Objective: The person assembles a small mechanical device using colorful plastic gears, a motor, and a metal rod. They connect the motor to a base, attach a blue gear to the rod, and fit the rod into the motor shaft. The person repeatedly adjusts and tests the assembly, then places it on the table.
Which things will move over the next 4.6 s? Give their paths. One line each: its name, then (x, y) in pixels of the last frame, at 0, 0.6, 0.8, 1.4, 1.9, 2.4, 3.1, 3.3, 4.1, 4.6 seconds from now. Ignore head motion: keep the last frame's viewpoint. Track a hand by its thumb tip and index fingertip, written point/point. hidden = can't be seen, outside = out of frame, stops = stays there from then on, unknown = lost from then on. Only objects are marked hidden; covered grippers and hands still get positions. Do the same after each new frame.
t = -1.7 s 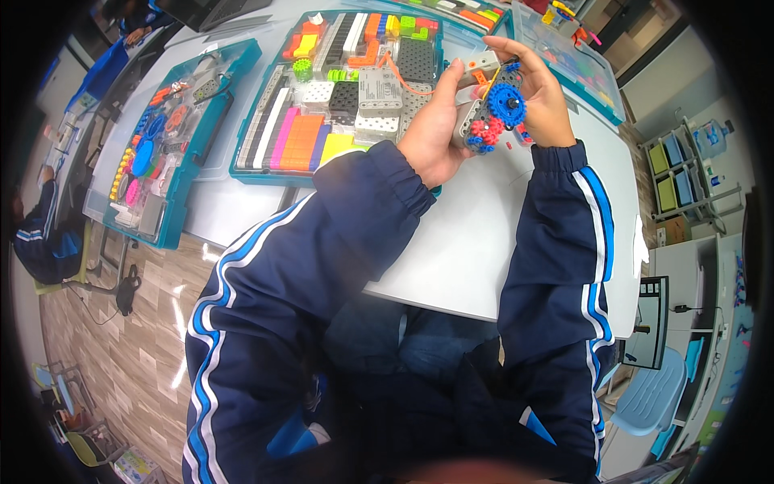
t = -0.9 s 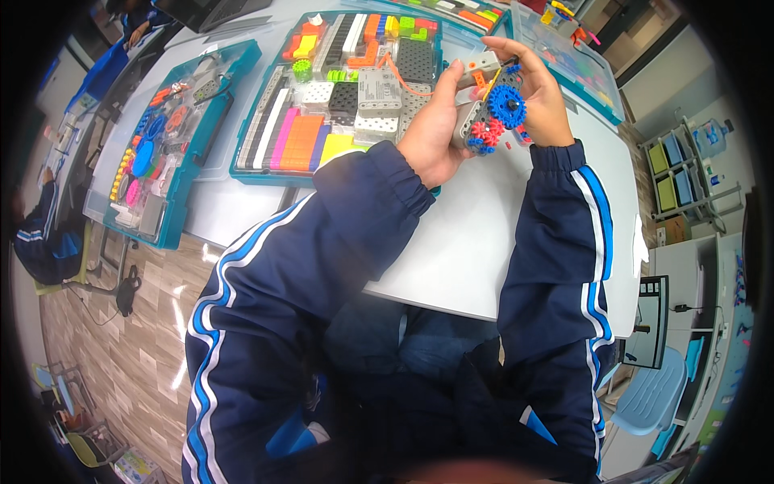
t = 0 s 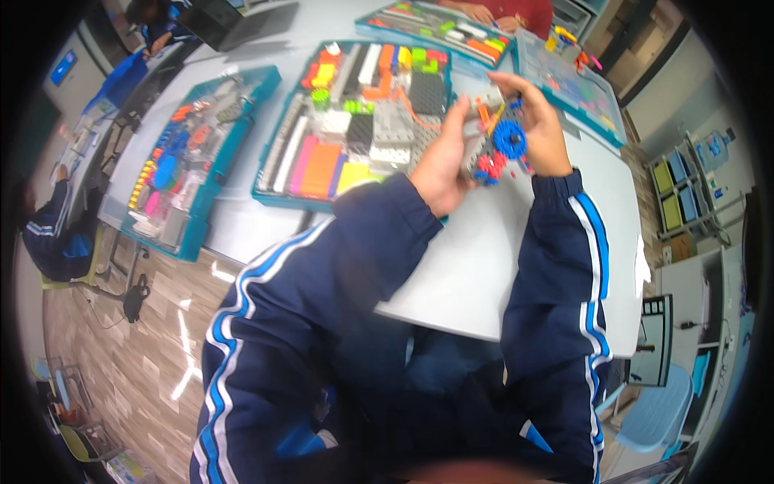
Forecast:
motor and gear assembly with black cable: (497, 148) (490, 149) (486, 149) (484, 145) (461, 119) (460, 116) (514, 146) (524, 167) (518, 171) (520, 172)
small gray switch block with orange lever and wire: (486, 106) (480, 113) (481, 112) (475, 106) (435, 89) (411, 98) stops
left hand: (462, 99)/(499, 120) (458, 100)/(490, 119) (457, 97)/(490, 113) (458, 96)/(487, 114) (414, 92)/(448, 98) (416, 95)/(443, 98) (497, 119)/(509, 124) (511, 141)/(519, 141) (522, 171)/(512, 136) (526, 181)/(514, 131)
right hand: (484, 130)/(493, 76) (489, 127)/(489, 82) (502, 124)/(493, 83) (498, 98)/(498, 91) (537, 83)/(530, 83) (529, 86)/(522, 89) (553, 119)/(540, 115) (563, 146)/(553, 140) (569, 161)/(563, 153) (603, 165)/(605, 152)

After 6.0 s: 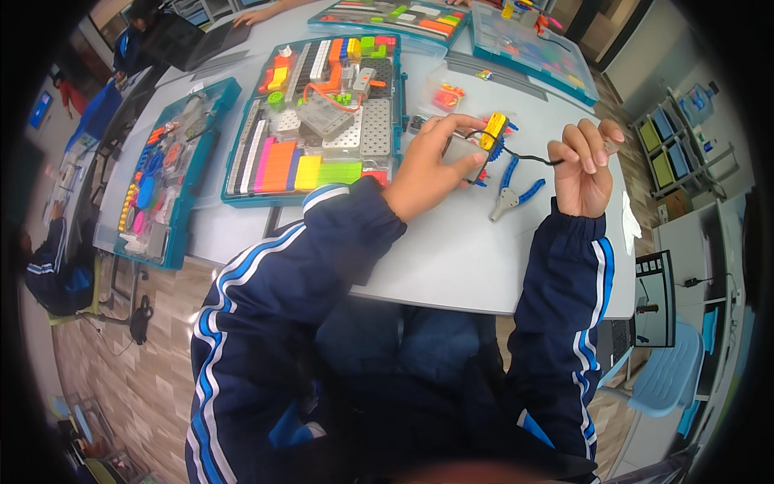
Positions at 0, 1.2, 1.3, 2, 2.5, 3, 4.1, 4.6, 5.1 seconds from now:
motor and gear assembly with black cable: (479, 149) (466, 127) (466, 127) (465, 131) (468, 136) (464, 135) (445, 156) (453, 160) (453, 160)
left hand: (484, 161)/(484, 129) (469, 141)/(458, 112) (470, 142)/(458, 111) (466, 137)/(459, 112) (467, 133)/(462, 108) (464, 134)/(461, 104) (427, 147)/(447, 133) (441, 141)/(457, 139) (441, 140)/(457, 139)
right hand: (606, 153)/(622, 139) (508, 129)/(528, 95) (507, 130)/(525, 96) (501, 134)/(511, 103) (499, 135)/(510, 107) (495, 135)/(503, 108) (590, 318)/(603, 320) (593, 315)/(608, 315) (585, 318)/(600, 319)

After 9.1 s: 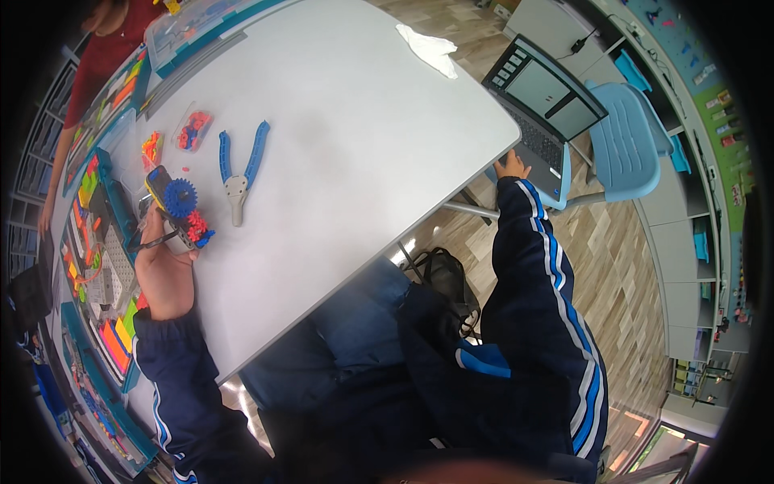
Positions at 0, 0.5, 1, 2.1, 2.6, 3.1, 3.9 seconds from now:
motor and gear assembly with black cable: (178, 211) (177, 210) (177, 211) (189, 226) stops
left hand: (151, 216)/(166, 192) (152, 215)/(166, 192) (153, 220)/(165, 193) (204, 250)/(181, 216) (66, 264)/(68, 263) (86, 262)/(75, 263) (89, 257)/(82, 263)
right hand: (487, 155)/(505, 148) (490, 157)/(508, 150) (490, 153)/(510, 146) (355, 72)/(349, 61) (178, 109)/(179, 106) (193, 109)/(195, 106) (214, 108)/(217, 104)

